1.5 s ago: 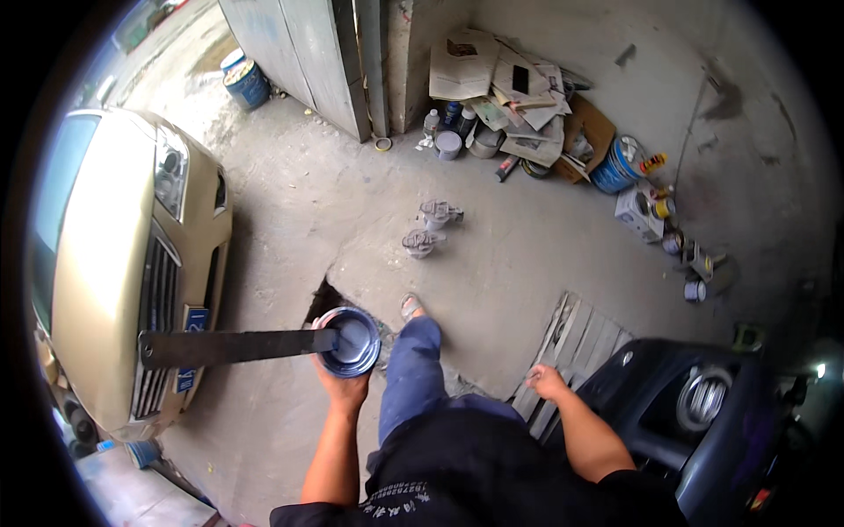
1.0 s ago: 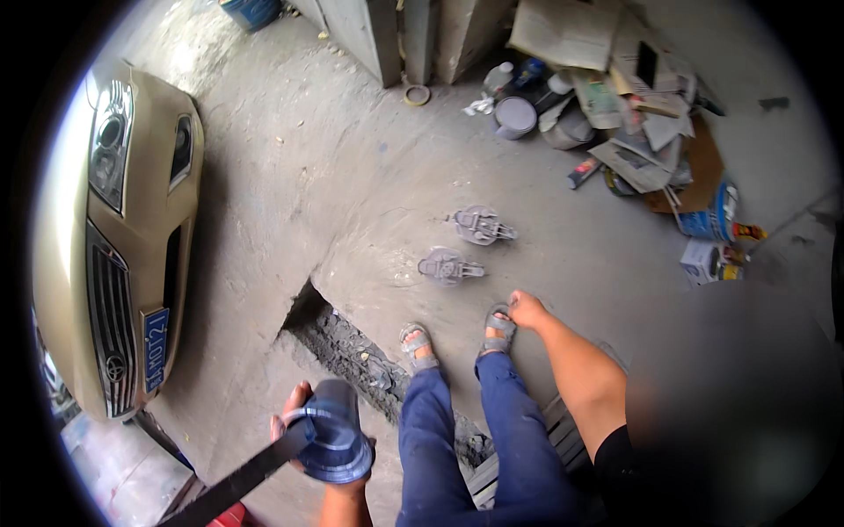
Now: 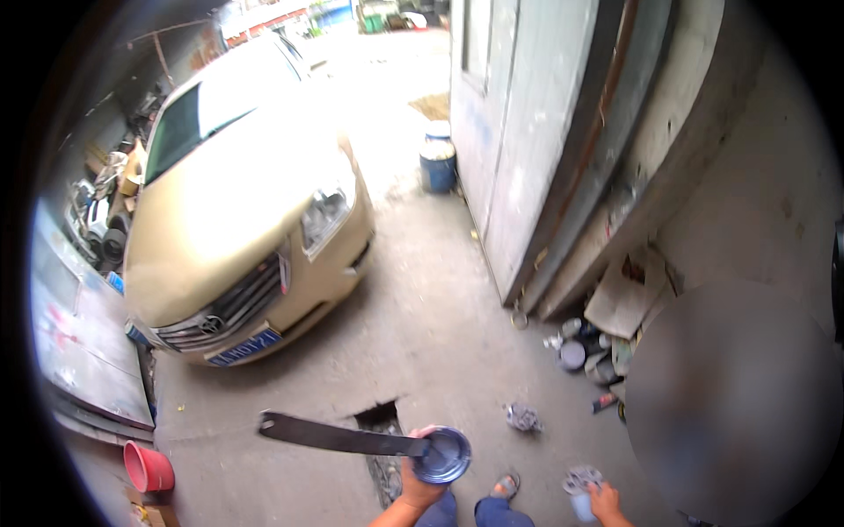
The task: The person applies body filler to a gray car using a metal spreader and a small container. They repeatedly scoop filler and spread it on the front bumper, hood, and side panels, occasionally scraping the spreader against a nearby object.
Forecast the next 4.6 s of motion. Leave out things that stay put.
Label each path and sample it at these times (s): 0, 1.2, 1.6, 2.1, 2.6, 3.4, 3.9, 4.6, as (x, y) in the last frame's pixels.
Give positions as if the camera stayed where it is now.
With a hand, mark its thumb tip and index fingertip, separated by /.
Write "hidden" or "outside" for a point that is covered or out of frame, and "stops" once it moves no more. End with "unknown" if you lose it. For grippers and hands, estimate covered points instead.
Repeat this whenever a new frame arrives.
clear plastic cup of gray-blue paint: (440, 456) (538, 454) (576, 474) (586, 472) (591, 467) (591, 467) (513, 481) (417, 446)
long flat metal stirring stick: (343, 437) (494, 340) (591, 351) (623, 346) (625, 338) (627, 340) (464, 419) (375, 437)
paint can with gray pouring lid and handle: (582, 489) (689, 497) outside (667, 519) (666, 506) (671, 495) (624, 464) (491, 421)
left hand: (460, 461)/(430, 431) (545, 471)/(531, 427) (577, 488)/(570, 441) (588, 486)/(582, 441) (593, 481)/(585, 435) (594, 482)/(589, 435) (519, 491)/(507, 452) (436, 451)/(392, 429)
right hand: (589, 484)/(599, 488) outside/(757, 476) outside/(766, 496) (745, 525)/(767, 494) outside/(763, 481) outside/(755, 475) (670, 452)/(676, 459) (491, 441)/(495, 441)

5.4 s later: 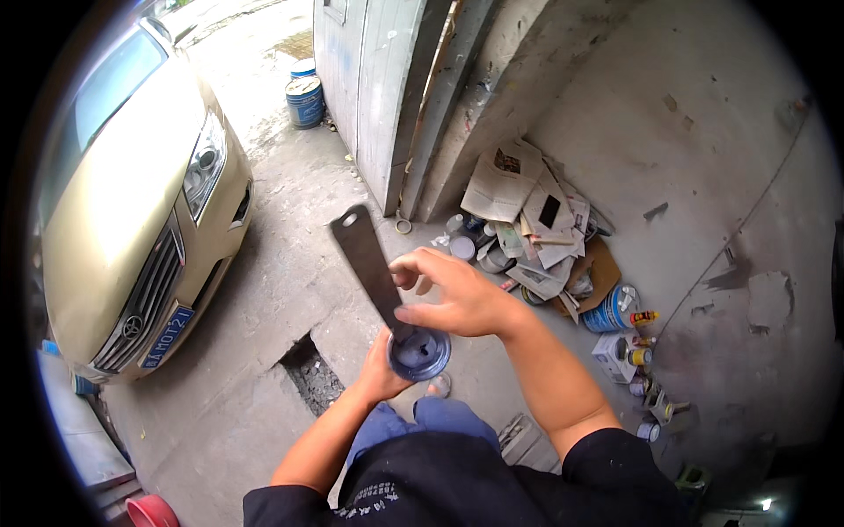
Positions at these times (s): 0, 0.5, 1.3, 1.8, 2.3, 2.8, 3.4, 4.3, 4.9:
clear plastic cup of gray-blue paint: (419, 352) (422, 338) (444, 334) (450, 342) (453, 350) (454, 351) (464, 356) (466, 365) (444, 359)
long flat metal stirring stick: (372, 270) (527, 309) (516, 351) (558, 304) (570, 320) (545, 354) (574, 339) (547, 337) (513, 348)
left hand: (429, 368)/(411, 325) (436, 356)/(406, 302) (455, 355)/(428, 301) (459, 363)/(434, 308) (460, 368)/(439, 315) (463, 370)/(443, 318) (470, 372)/(452, 319) (472, 382)/(447, 336) (454, 376)/(423, 331)
right hand: (408, 302)/(406, 277) (469, 338)/(482, 332) (485, 339)/(497, 338) (510, 342)/(525, 349) (524, 339)/(531, 339) (512, 349)/(526, 353) (529, 352)/(529, 344) (533, 346)/(534, 339) (488, 354)/(492, 348)

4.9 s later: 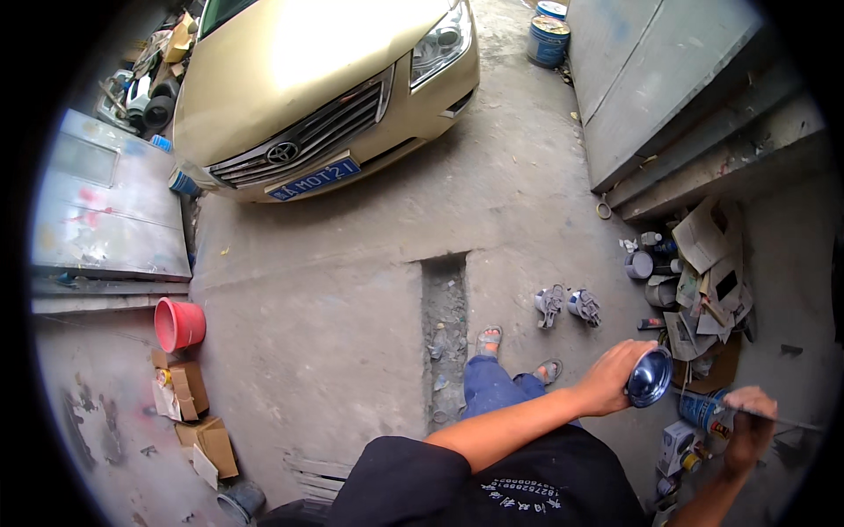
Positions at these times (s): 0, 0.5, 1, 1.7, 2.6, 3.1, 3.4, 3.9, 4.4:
clear plastic cup of gray-blue paint: (649, 377) (648, 359) (652, 365) (655, 371) (661, 368) (662, 388) (661, 399) (659, 398) (659, 388)
long flat metal stirring stick: (745, 411) (720, 405) (777, 410) (776, 423) (736, 441) (747, 435) (743, 441) (767, 464) (723, 471)
left hand: (640, 395)/(654, 342) (640, 378)/(656, 323) (643, 389)/(665, 334) (642, 397)/(671, 334) (652, 393)/(676, 332) (648, 412)/(679, 353) (647, 421)/(684, 365) (641, 423)/(681, 365) (646, 417)/(682, 360)
right hand: (724, 405)/(732, 403) (703, 390)/(712, 389) (735, 407)/(745, 401) (733, 419)/(740, 411) (728, 426)/(731, 423) (722, 440)/(733, 432) (717, 445)/(728, 440) (734, 453)/(740, 449) (722, 444)/(729, 436)

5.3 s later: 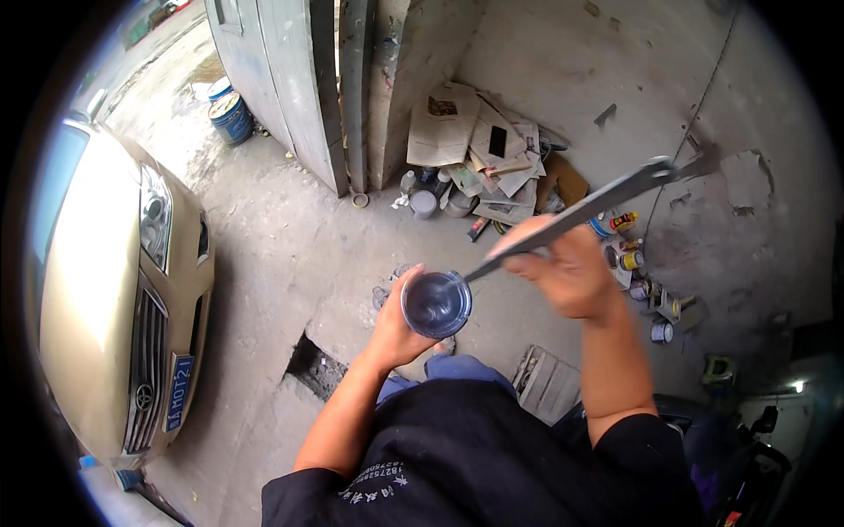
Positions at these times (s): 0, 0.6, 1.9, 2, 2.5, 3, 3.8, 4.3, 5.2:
clear plastic cup of gray-blue paint: (437, 303) (432, 310) (435, 298) (437, 300) (452, 317) (488, 308) (624, 305) (651, 318) (673, 390)
long flat metal stirring stick: (570, 219) (597, 262) (572, 262) (563, 296) (594, 263) (582, 334) (710, 327) (722, 340) (703, 432)
left hand: (447, 330)/(419, 269) (449, 334)/(421, 275) (452, 313)/(408, 268) (453, 316)/(412, 271) (463, 339)/(439, 280) (501, 335)/(489, 271) (620, 326)/(631, 281) (644, 332)/(662, 311) (664, 388)/(682, 393)
right hand: (506, 277)/(502, 264) (516, 305)/(509, 297) (521, 282)/(527, 282) (514, 299)/(519, 298) (523, 308)/(518, 296) (560, 312)/(555, 298) (696, 315)/(701, 309) (712, 325)/(710, 325) (703, 413)/(702, 418)

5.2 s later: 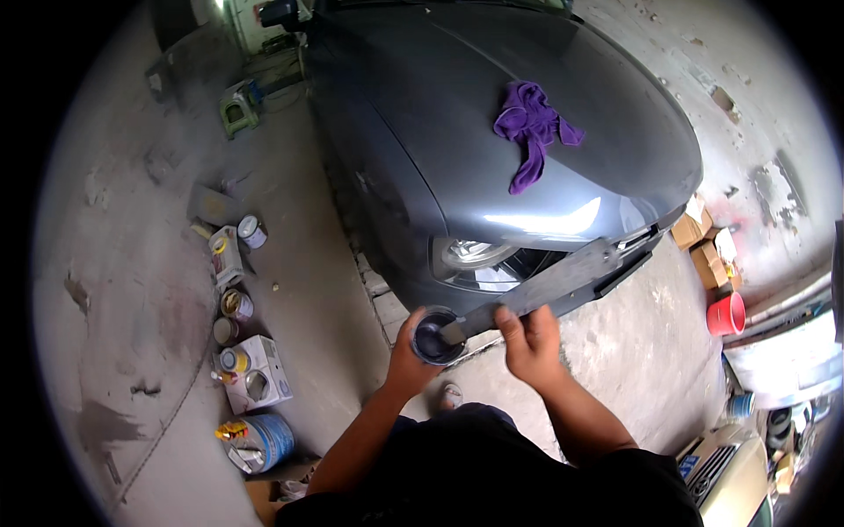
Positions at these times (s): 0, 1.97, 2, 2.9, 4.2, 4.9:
clear plastic cup of gray-blue paint: (437, 336) (421, 248) (421, 249) hidden (410, 259) (426, 248)
long flat metal stirring stick: (534, 290) (503, 232) (504, 232) (510, 235) (493, 188) (475, 144)
left hand: (450, 357)/(422, 307) (431, 267)/(404, 225) (432, 267)/(404, 225) unknown
right hand: (497, 311)/(502, 303) (535, 229)/(534, 224) (535, 229)/(534, 224) (540, 233)/(538, 227) (468, 205)/(478, 198) (465, 159)/(477, 158)

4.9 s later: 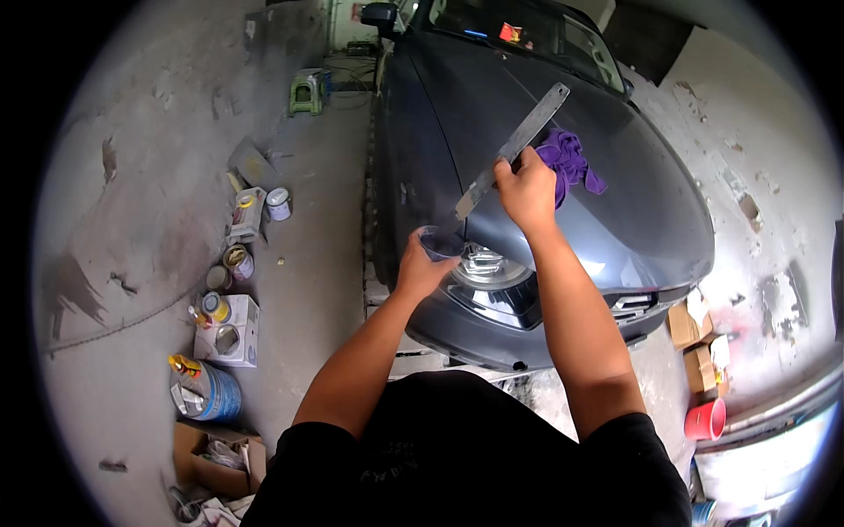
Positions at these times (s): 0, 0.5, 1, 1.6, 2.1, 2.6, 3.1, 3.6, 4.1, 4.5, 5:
clear plastic cup of gray-blue paint: (439, 245) (440, 244) (438, 242) (440, 241) (439, 243) (353, 249) (280, 196) (296, 128) (312, 89) (309, 77) (325, 59)
long flat metal stirring stick: (510, 153) (522, 154) (517, 206) (527, 195) (505, 166) (380, 179) (295, 109) (298, 78) (330, 50) (309, 41) (339, 29)
left hand: (456, 261)/(425, 231) (458, 258)/(420, 231) (452, 260)/(421, 224) (454, 257)/(420, 226) (454, 259)/(421, 230) (366, 262)/(348, 232) (285, 208)/(273, 182) (302, 135)/(294, 120) (318, 93)/(309, 83) (318, 78)/(316, 71) (328, 62)/(323, 56)
right hand: (499, 161)/(509, 167) (517, 156)/(523, 163) (506, 210)/(508, 215) (528, 191)/(528, 194) (500, 167)/(507, 169) (362, 197)/(361, 189) (274, 133)/(278, 133) (293, 81)/(293, 78) (320, 55)/(325, 55) (313, 42)/(316, 42) (332, 32)/(333, 32)

